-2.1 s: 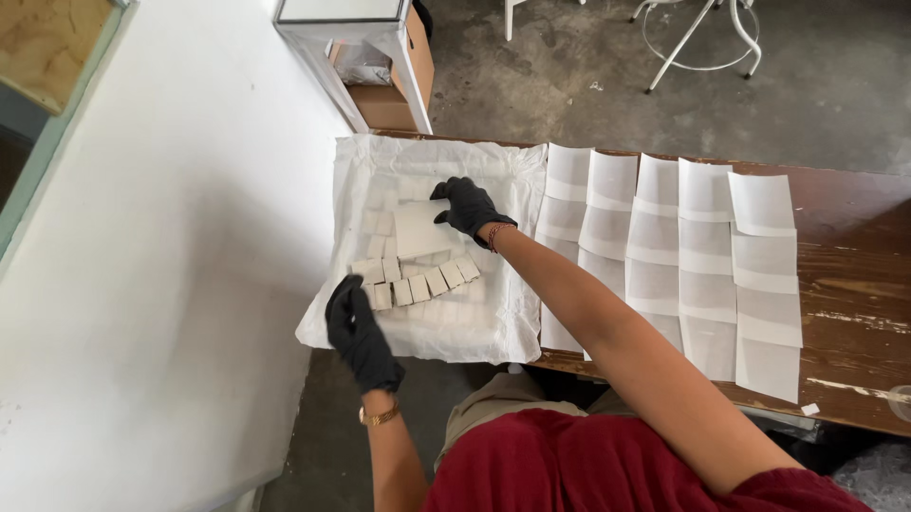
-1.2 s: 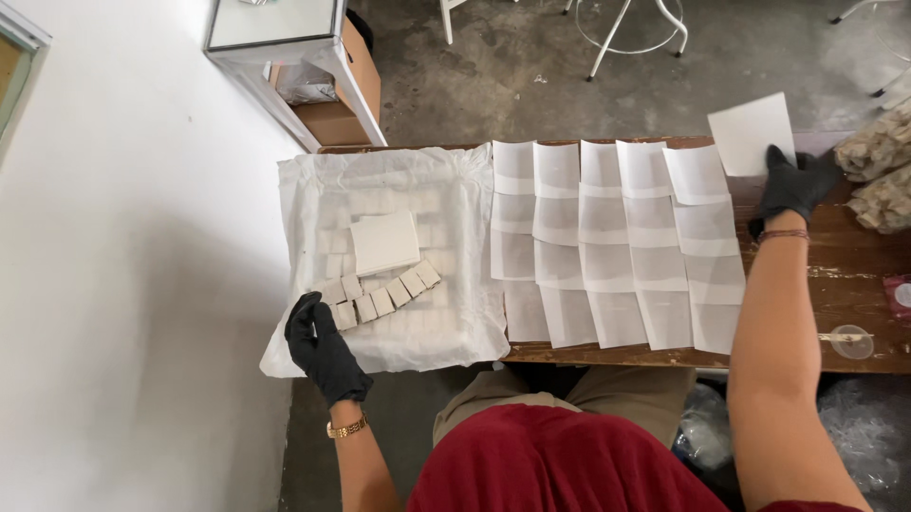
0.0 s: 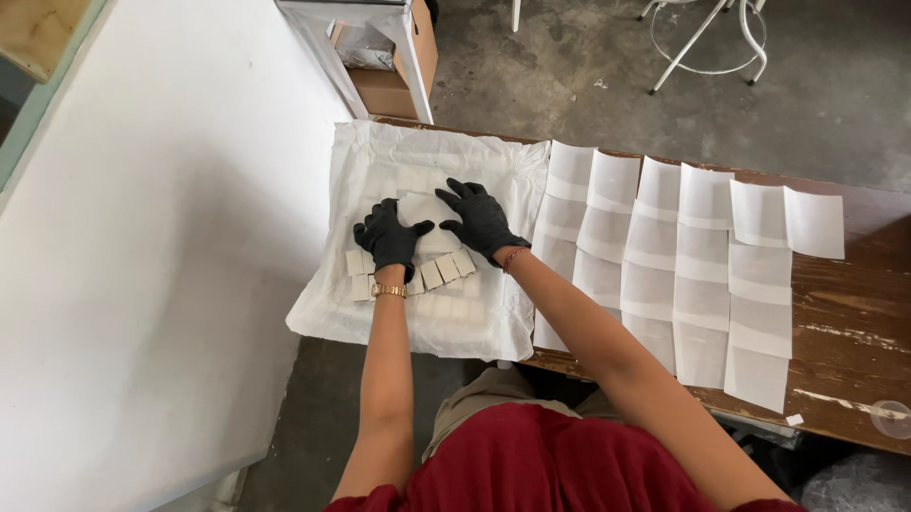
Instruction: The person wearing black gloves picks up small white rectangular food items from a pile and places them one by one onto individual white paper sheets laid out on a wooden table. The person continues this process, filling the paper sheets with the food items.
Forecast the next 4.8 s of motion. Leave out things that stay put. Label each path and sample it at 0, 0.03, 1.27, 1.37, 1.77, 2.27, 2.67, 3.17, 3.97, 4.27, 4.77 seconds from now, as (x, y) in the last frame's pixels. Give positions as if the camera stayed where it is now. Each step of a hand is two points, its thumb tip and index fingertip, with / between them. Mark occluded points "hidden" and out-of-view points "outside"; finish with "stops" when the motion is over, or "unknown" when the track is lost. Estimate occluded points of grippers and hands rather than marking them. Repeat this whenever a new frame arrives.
white paper sheet: hidden hidden (456, 195) (468, 201) (573, 221) (881, 224) (877, 229) (886, 226) stops
white paper sheet: hidden hidden hidden hidden hidden hidden hidden (594, 281) (833, 270) stops
fanned bunch of white paper sheets: (424, 222) (424, 221) (449, 208) (466, 214) (533, 232) (535, 263) (553, 273) (591, 279) (580, 265) (598, 264) (637, 269)
left hand: (435, 227)/(399, 210) (435, 225)/(398, 208) (466, 198)/(446, 206) (486, 202)/(466, 209) (547, 222)/(527, 229) (517, 270)/(513, 261) (534, 280)/(527, 268) (556, 275)/(563, 272) (565, 278)/(551, 264) (581, 272)/(565, 258) (651, 284)/(620, 268)
right hand: (441, 224)/(436, 190) (440, 222)/(435, 191) (470, 204)/(482, 192) (488, 206)/(502, 195) (615, 217)/(618, 215) outside outside (619, 286)/(630, 277) (859, 268)/(874, 273) (882, 270)/outside (688, 286)/(696, 285)

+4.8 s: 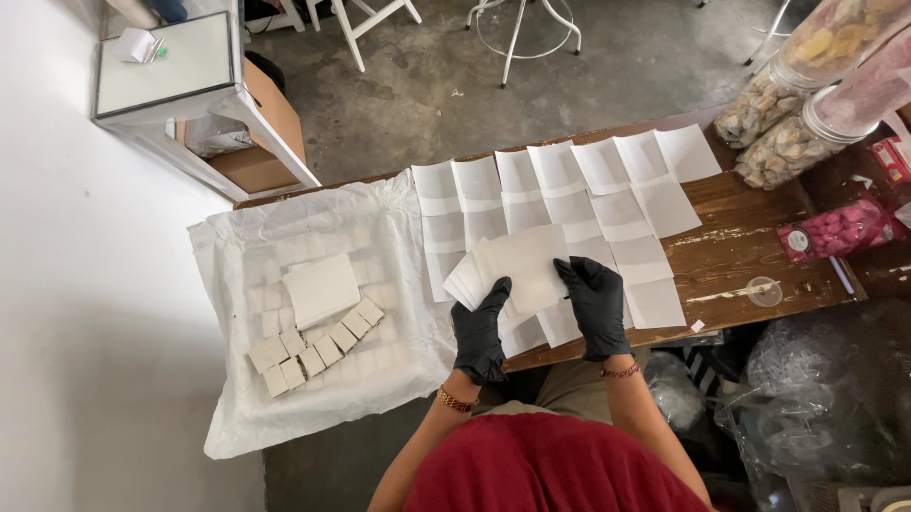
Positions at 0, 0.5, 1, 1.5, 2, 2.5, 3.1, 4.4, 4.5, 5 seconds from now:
white paper sheet: (530, 267) (714, 193) stops
white paper sheet: hidden hidden hidden (575, 281) (689, 235) stops
white paper sheet: hidden hidden hidden hidden hidden hidden (537, 302) (749, 233) stops
white paper sheet: hidden hidden hidden hidden hidden hidden hidden (578, 306) (616, 296) (716, 278)
fanned bunch of white paper sheets: (485, 276) (420, 283) (472, 286) (498, 302) (471, 303) (469, 300) (507, 306) (529, 308) (531, 312) (467, 309)
small clear plastic cup: (763, 292) (763, 292) (763, 292) (763, 292) (763, 292) (828, 292) (840, 279) stops
left hand: (518, 277)/(493, 271) (427, 277)/(409, 281) (475, 290)/(459, 284) (514, 304)/(500, 292) (481, 322)/(472, 300) (472, 320)/(469, 298) (527, 312)/(506, 297) (549, 317)/(527, 303) (551, 320)/(529, 305) (489, 315)/(465, 298)
right hand: (557, 262)/(564, 257) (734, 185)/(746, 195) (660, 212)/(671, 206) (600, 280)/(605, 278) (697, 236)/(722, 226) (811, 291)/(866, 281) (555, 298)/(565, 295) (591, 301)/(596, 296) (630, 289)/(634, 291) (728, 269)/(734, 269)

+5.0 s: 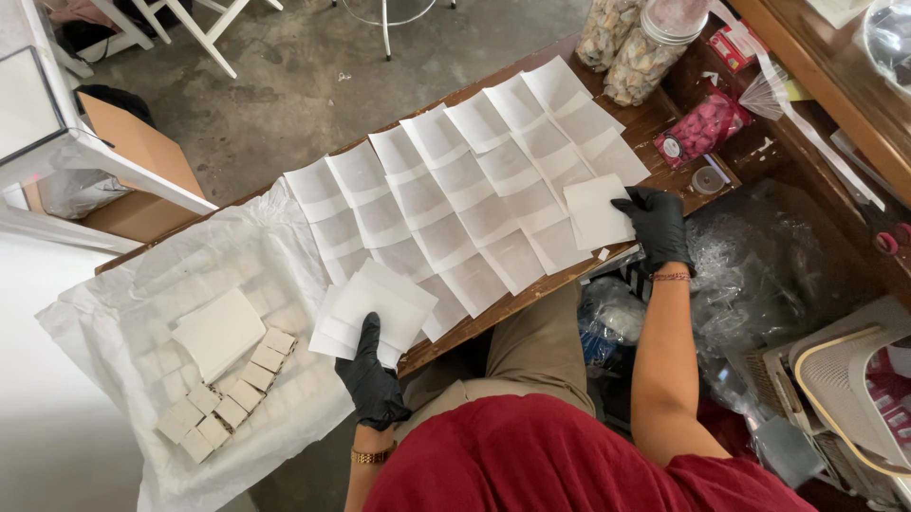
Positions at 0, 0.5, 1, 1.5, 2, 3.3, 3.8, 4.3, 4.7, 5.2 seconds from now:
fanned bunch of white paper sheets: (373, 311) (387, 308) (382, 308) (405, 300) (427, 288) (234, 318) stops
white nougat piece: hidden hidden hidden hidden (275, 331) hidden hidden (316, 348) (367, 302) (365, 308)
white nougat piece: hidden hidden hidden hidden hidden hidden hidden (263, 377) (326, 332) (321, 332)
left hand: (387, 315)/(362, 303) (395, 308)/(372, 301) (405, 321)/(381, 303) (423, 311)/(402, 288) (394, 330)/(408, 300) outside (202, 468)/(195, 460) (281, 346)/(266, 339) (358, 308)/(345, 302) (353, 311)/(343, 308)
right hand: (613, 198)/(619, 196) (615, 192)/(621, 189) (649, 174)/(664, 170) (616, 190)/(626, 187) (447, 278)/(439, 255) (238, 400)/(206, 381) (263, 403)/(226, 381) (284, 395)/(248, 348) (364, 310)/(365, 298) (359, 304)/(357, 304)

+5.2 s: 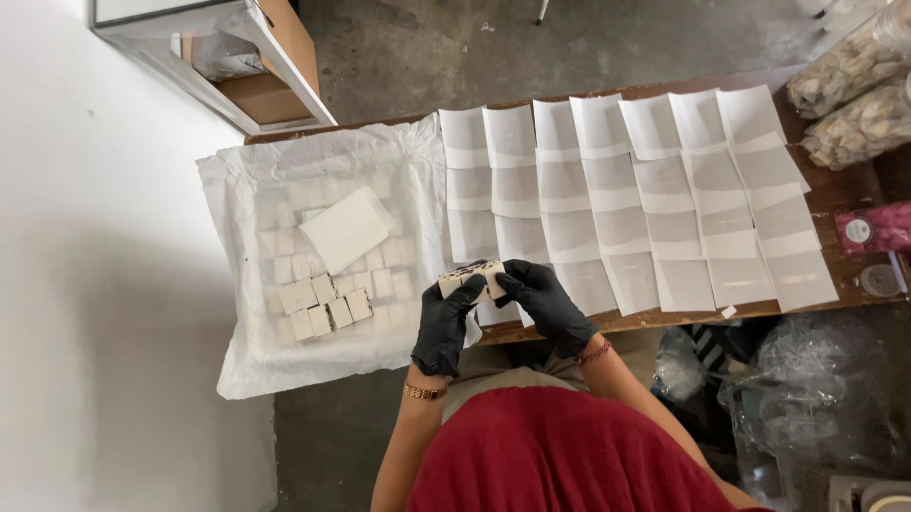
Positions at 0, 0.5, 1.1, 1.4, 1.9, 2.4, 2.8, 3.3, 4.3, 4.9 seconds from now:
white nougat piece: (495, 277) (503, 235) (473, 230) stops
white nougat piece: (473, 279) (444, 274) (428, 257) (443, 245) (476, 220) (465, 188) stops
white nougat piece: (450, 284) (437, 281) (407, 263) (424, 254) (426, 268) (369, 289) (421, 251) (453, 143) (464, 139) (464, 139)
left hand: (491, 278)/(477, 270) (429, 269)/(446, 265) (415, 261)/(402, 252) (438, 248)/(421, 241) (421, 263)/(420, 252) (370, 291)/(355, 288) (421, 253)/(404, 246) (360, 276)/(347, 264) (241, 379)/(230, 374) (284, 371)/(267, 365)
right hand: (493, 273)/(489, 271) (502, 231)/(495, 230) (468, 230)/(476, 218) (456, 224)/(460, 221) (471, 218)/(467, 214) (464, 179)/(471, 174) (428, 235)/(427, 221) (450, 137)/(447, 133) (308, 314)/(289, 281) (293, 360)/(261, 296)

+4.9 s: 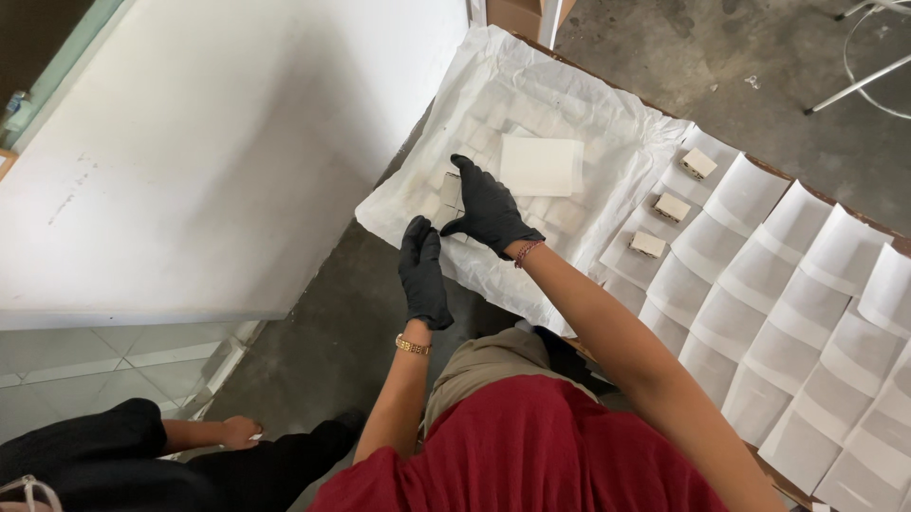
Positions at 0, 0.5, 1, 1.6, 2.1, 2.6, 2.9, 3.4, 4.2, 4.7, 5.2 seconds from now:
white nougat piece: hidden (495, 180) (507, 175) (579, 235) (763, 184) (758, 193) stops
white nougat piece: hidden (468, 211) (444, 196) (543, 231) (662, 270) (742, 245) (729, 234) (718, 226) stops
white nougat piece: hidden (510, 247) (510, 247) (510, 247) (510, 247) (510, 247) (510, 247) (506, 251) (612, 313) (617, 319) (622, 313)
left hand: (431, 235)/(420, 220) (482, 223)/(468, 195) (462, 194)/(442, 179) (559, 224)/(551, 206) (683, 280)/(680, 249) (755, 251)/(761, 239) (727, 238)/(743, 214) (505, 243)/(493, 220) (525, 243)/(509, 224) (534, 225)/(497, 214) (531, 242)/(501, 218)
right hand: (438, 232)/(455, 165) (478, 184)/(485, 170) (496, 180)/(505, 161) (579, 220)/(582, 210) (749, 181)/(771, 169) (813, 181)/(824, 179) (834, 191)/(828, 196) (505, 265)/(524, 228) (629, 331)/(613, 292) (621, 305)/(616, 294) (516, 215)/(539, 194)

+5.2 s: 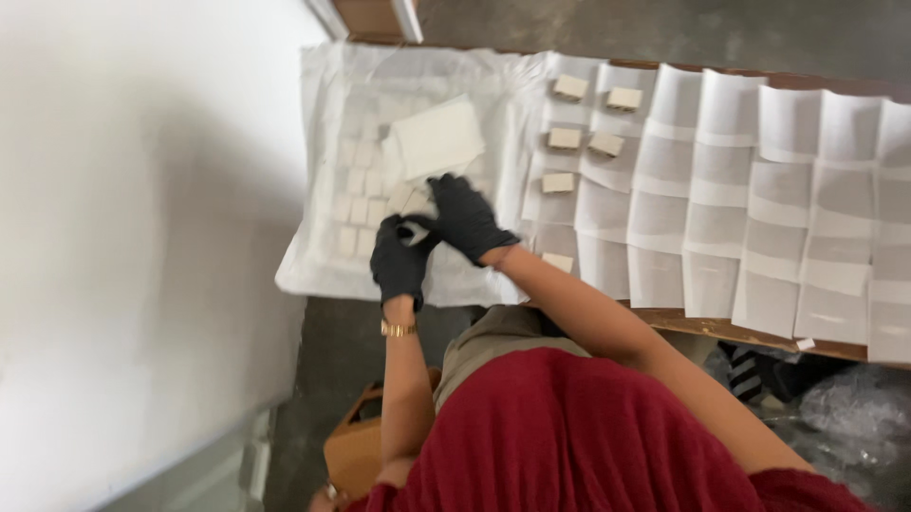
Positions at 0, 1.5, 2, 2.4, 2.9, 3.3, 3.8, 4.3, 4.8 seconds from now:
white nougat piece: hidden (698, 200) outside outside stops
white nougat piece: hidden (597, 204) (546, 229) (578, 220) (633, 192) (579, 210) (590, 217) (592, 223) (612, 207)
white nougat piece: (408, 202) (591, 201) (533, 224) (565, 213) (612, 193) (560, 210) (570, 217) (573, 225) (545, 214)
left hand: (443, 233)/(408, 222) (614, 178)/(619, 171) (561, 219)/(558, 208) (600, 210)/(596, 193) (654, 198)/(637, 175) (575, 203)/(563, 189) (589, 201)/(580, 196) (592, 216)/(581, 194) (541, 193)/(552, 194)
right hand: (419, 213)/(432, 184) (714, 177)/(706, 177) outside outside (661, 192)/(670, 170) (594, 201)/(593, 192) (605, 207)/(604, 196) (611, 203)/(601, 198) (635, 194)/(626, 183)

